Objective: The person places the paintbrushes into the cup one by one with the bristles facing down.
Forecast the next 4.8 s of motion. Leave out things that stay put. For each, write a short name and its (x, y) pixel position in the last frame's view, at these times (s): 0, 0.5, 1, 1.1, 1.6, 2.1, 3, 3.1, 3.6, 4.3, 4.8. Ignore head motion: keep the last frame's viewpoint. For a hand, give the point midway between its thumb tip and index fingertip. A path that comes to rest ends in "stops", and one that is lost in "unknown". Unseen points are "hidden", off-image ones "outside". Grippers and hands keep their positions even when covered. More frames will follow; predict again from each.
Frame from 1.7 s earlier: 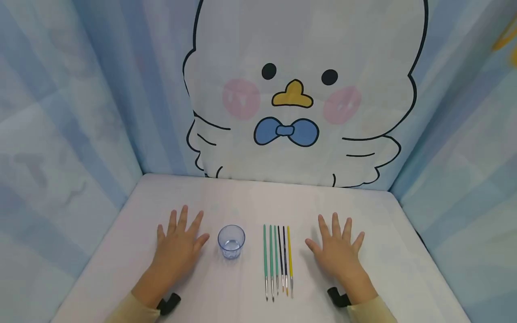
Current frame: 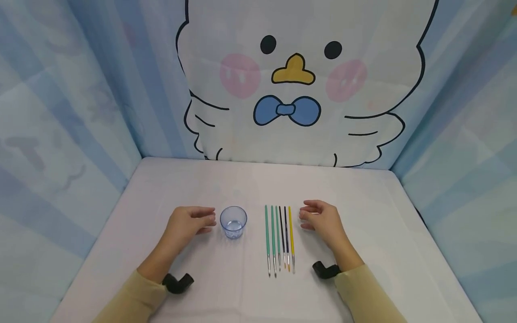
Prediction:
yellow paintbrush: (292, 239) (292, 239) (292, 239) (292, 239) (292, 239) (292, 239) (294, 240) (295, 240) (299, 241) (295, 228) (293, 211)
right hand: (303, 205) (298, 211) (294, 210) (294, 211) (290, 211) (289, 212) (294, 215) (294, 215) (293, 211) (296, 197) (301, 181)

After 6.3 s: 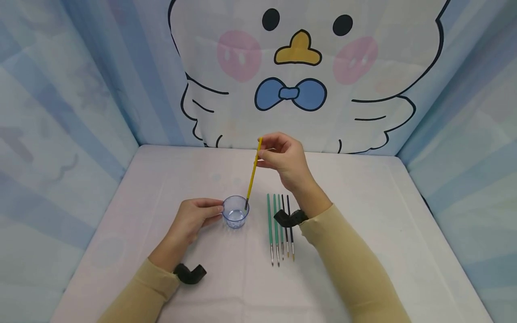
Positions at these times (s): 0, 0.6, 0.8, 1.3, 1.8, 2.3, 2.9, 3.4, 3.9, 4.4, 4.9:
yellow paintbrush: (253, 175) (233, 188) (230, 192) (226, 191) (231, 190) stops
right hand: (259, 148) (234, 163) (230, 167) (226, 168) (235, 167) (246, 170) (271, 179) (290, 194) (292, 198) stops

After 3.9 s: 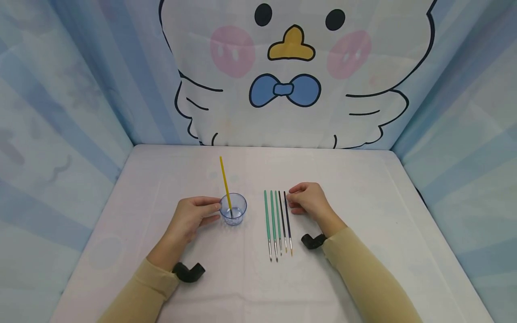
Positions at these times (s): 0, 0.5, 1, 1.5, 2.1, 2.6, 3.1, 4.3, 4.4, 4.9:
dark navy paintbrush: (288, 223) (288, 223) (288, 223) (289, 224) (287, 223) (291, 226) (293, 223) (272, 194) (266, 193) (254, 178)
right hand: (289, 194) (287, 195) (286, 196) (287, 196) (286, 197) (289, 198) (288, 195) (283, 162) (280, 159) (269, 154)

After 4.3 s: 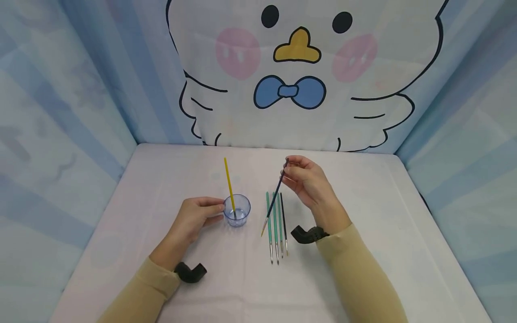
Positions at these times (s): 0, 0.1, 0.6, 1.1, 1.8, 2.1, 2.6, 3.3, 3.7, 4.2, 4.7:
dark navy paintbrush: (275, 196) (269, 195) (257, 180) (246, 186) (238, 189) stops
right hand: (286, 164) (283, 162) (273, 156) (253, 161) (241, 166) (239, 167) (244, 164) (270, 168) (281, 179) (287, 192) (285, 196)

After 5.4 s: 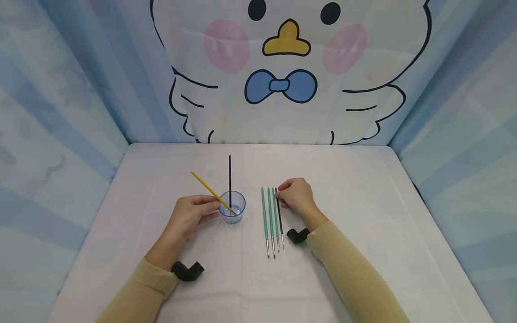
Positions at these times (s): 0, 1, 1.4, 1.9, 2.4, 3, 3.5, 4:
black paintbrush: (280, 218) (284, 219) (285, 219) (283, 217) (274, 191) (251, 174) (241, 184) (239, 189)
right hand: (278, 192) (281, 194) (281, 193) (280, 188) (284, 162) (264, 149) (250, 160) (246, 166)

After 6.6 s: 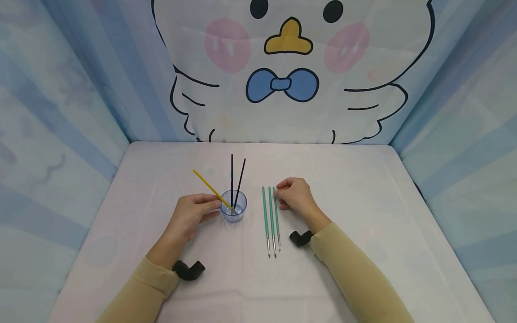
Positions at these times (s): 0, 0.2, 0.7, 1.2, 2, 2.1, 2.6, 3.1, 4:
thin teal paintbrush: (277, 219) (277, 219) (278, 219) (283, 218) (283, 219) (282, 219) (283, 219) (285, 219) (270, 187)
right hand: (276, 191) (276, 192) (276, 193) (281, 192) (281, 193) (281, 193) (280, 193) (280, 192) (284, 160)

